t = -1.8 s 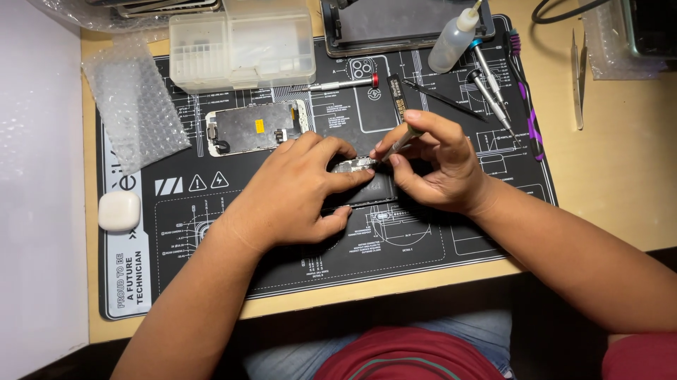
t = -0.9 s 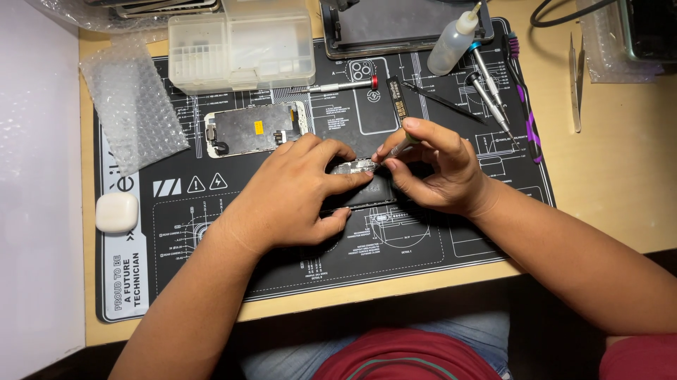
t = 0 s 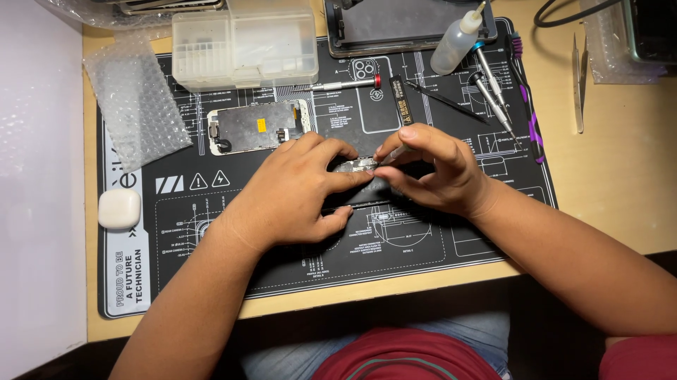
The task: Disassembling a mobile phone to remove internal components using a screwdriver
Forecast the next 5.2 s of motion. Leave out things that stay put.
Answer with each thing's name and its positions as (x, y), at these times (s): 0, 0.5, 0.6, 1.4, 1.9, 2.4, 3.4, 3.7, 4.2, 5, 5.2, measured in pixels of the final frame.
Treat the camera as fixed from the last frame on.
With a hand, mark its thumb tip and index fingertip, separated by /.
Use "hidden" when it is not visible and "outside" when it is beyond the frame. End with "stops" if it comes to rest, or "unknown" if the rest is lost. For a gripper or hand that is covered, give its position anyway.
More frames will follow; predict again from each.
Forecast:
green-capped screwdriver: (395, 154) (398, 149) (397, 148) (417, 114) (408, 102) (399, 112) (413, 113) (418, 120) (377, 155) (365, 154) (366, 151)
left hand: (349, 211)/(374, 176) (347, 210)/(366, 177) (348, 211)/(362, 174) (350, 177)/(345, 161) (329, 130)/(338, 102) (343, 122)/(344, 115) (299, 62)/(303, 58) (345, 184)/(340, 151) (341, 214)/(341, 159) (355, 169)/(361, 156) (356, 165)/(357, 157)
right hand: (381, 174)/(405, 135) (394, 165)/(409, 126) (384, 165)/(407, 125) (400, 130)/(469, 52) (393, 108)/(394, 98) (384, 117)/(385, 107) (395, 125)/(397, 111) (402, 137)/(447, 63) (374, 169)/(389, 135) (354, 161)/(351, 136) (358, 161)/(356, 131)

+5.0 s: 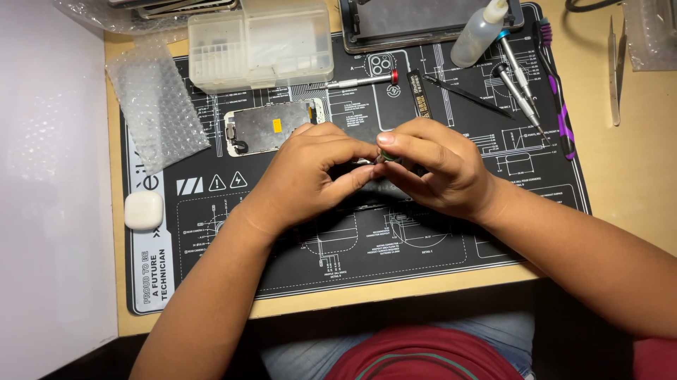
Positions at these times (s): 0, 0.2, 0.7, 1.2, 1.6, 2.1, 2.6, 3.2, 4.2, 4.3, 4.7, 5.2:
green-capped screwdriver: (386, 156) (387, 153) (389, 155) (386, 161) (391, 156) (387, 162) (389, 162) (392, 151) (429, 132) (430, 129) (435, 125) (437, 95)
left hand: (376, 170)/(381, 157) (376, 166)/(377, 158) (376, 167)/(372, 159) (387, 171)/(369, 163) (379, 176)/(384, 149) (377, 169)/(374, 160) (384, 180)/(375, 162) (348, 163)/(353, 158) (345, 145)/(339, 140) (323, 126)/(318, 121) (316, 60)/(315, 56) (311, 83)/(313, 76)
right hand: (374, 163)/(372, 138) (379, 163)/(377, 133) (378, 163)/(374, 135) (380, 163)/(378, 147) (384, 161)/(380, 139) (385, 163)/(376, 148) (384, 167)/(376, 151) (381, 163)/(385, 130) (411, 148)/(459, 95) (411, 146)/(460, 92) (416, 142)/(460, 90) (441, 113)/(451, 63)

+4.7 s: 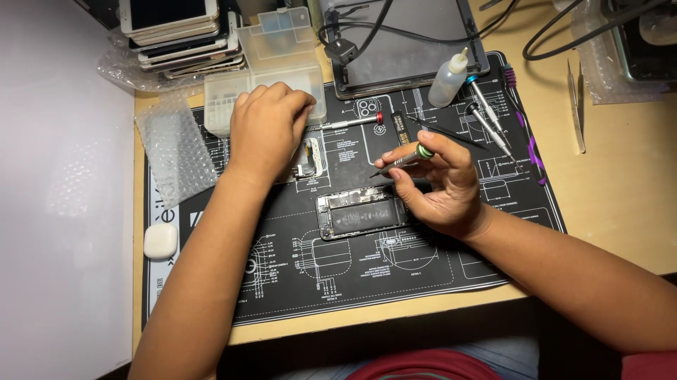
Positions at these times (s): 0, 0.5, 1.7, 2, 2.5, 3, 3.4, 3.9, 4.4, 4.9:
opened phone body with battery: (365, 211) (365, 211) (358, 213) (361, 214) (350, 170) (347, 182) (348, 206) (348, 213) stops
green-capped screwdriver: (405, 161) (405, 136) (461, 130) stops
left hand: (308, 108)/(308, 105) (303, 129)/(305, 123) (348, 246)/(333, 192) (348, 246)/(339, 193) (338, 172)/(310, 115) (340, 167)/(329, 156) (346, 172)/(347, 159) (347, 179)/(352, 162) (347, 179)/(350, 161) (351, 183)/(355, 160)
right hand: (392, 176)/(423, 133) (413, 150)/(413, 111) (389, 185)/(378, 175) (391, 185)/(377, 184) (401, 180)/(388, 166) (392, 193)/(383, 179) (384, 188)/(372, 175) (379, 208)/(365, 208) (372, 208)/(364, 208) (367, 207)/(369, 208)

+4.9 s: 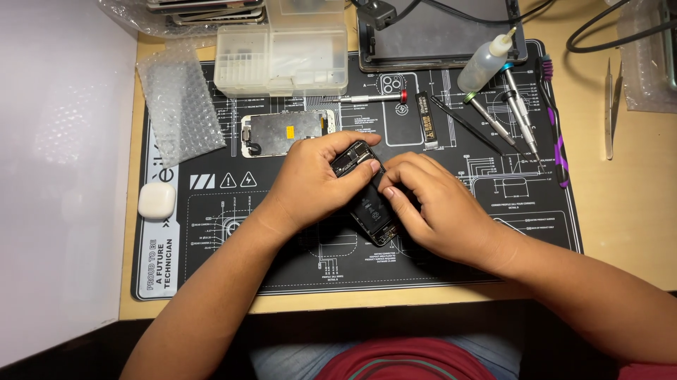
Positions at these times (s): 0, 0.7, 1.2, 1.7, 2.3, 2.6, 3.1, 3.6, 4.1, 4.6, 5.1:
opened phone body with battery: (365, 195) (380, 184) (384, 175) (389, 180) (388, 186) (389, 190) (388, 191) (390, 191) (402, 175) (389, 193) (383, 191)
left hand: (371, 162)/(379, 138) (370, 167)/(364, 115) (365, 153)/(356, 116) (359, 146)/(361, 143) (368, 151)/(372, 150) (368, 149)/(368, 150) (366, 148)/(364, 148) (367, 147)/(367, 140) (371, 166)/(364, 150) (359, 214)/(364, 159) (357, 222)/(348, 166)
right hand: (386, 190)/(387, 192) (402, 178)/(393, 168) (405, 174)/(398, 158) (412, 172)/(410, 145) (408, 187)/(410, 155) (407, 191)/(408, 163) (405, 192)/(403, 163) (406, 190)/(404, 160) (415, 148)/(402, 126) (400, 166)/(389, 158) (417, 153)/(414, 140)

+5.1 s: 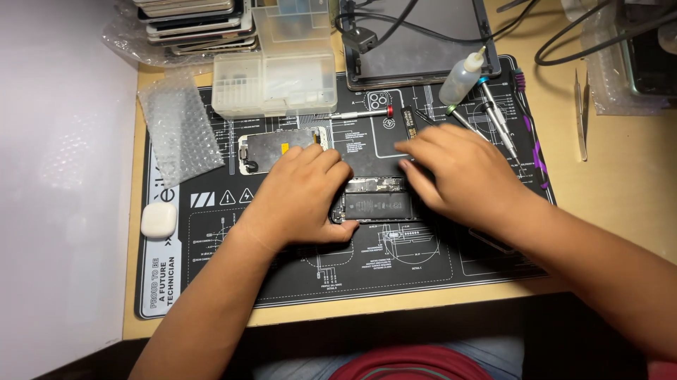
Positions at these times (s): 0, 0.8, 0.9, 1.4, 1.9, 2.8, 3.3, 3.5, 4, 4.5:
red-capped silver screwdriver: (360, 114) (413, 102) (428, 96) (412, 119) (411, 139) (404, 127) (441, 112) (446, 109) (454, 130) (454, 130)
left hand: (352, 232)/(341, 178) (325, 196)/(340, 170) (341, 228)/(345, 172) (343, 225)/(355, 163) (343, 190)/(344, 170) (348, 192)/(338, 179) (348, 189)/(341, 178) (348, 189)/(343, 178) (348, 187)/(341, 179) (360, 238)/(347, 175)
right hand: (404, 163)/(401, 151) (427, 110)/(434, 97) (445, 101)/(448, 90) (415, 116)/(411, 96) (407, 142)/(430, 103) (423, 132)/(414, 115) (449, 128)/(448, 118) (453, 125)/(450, 119) (472, 120)/(480, 126) (467, 120)/(475, 121)

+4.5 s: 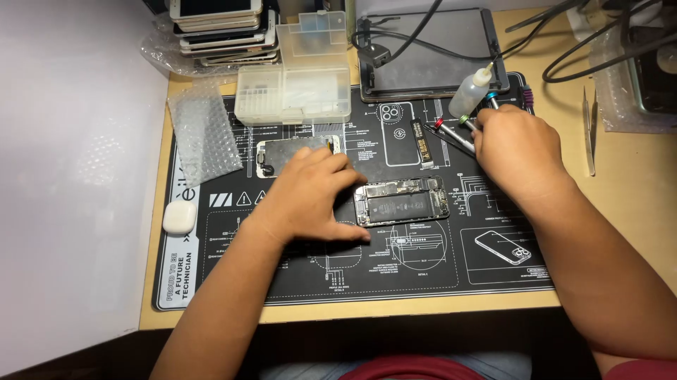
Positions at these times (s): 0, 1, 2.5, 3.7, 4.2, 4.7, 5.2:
green-capped screwdriver: (471, 126) (395, 152) (388, 154) (381, 162) (388, 158) (385, 166) (386, 158)
left hand: (369, 241)/(359, 181) (369, 229)/(358, 180) (375, 172)/(383, 166) (381, 177)/(376, 165) (354, 181)/(353, 175) (354, 182)/(350, 177) (358, 185)/(353, 179)
right hand: (477, 133)/(485, 135) (383, 169)/(398, 126) (378, 166)/(383, 141) (376, 168)/(375, 146) (380, 171)/(388, 139) (383, 172)/(388, 146) (381, 171)/(388, 137)

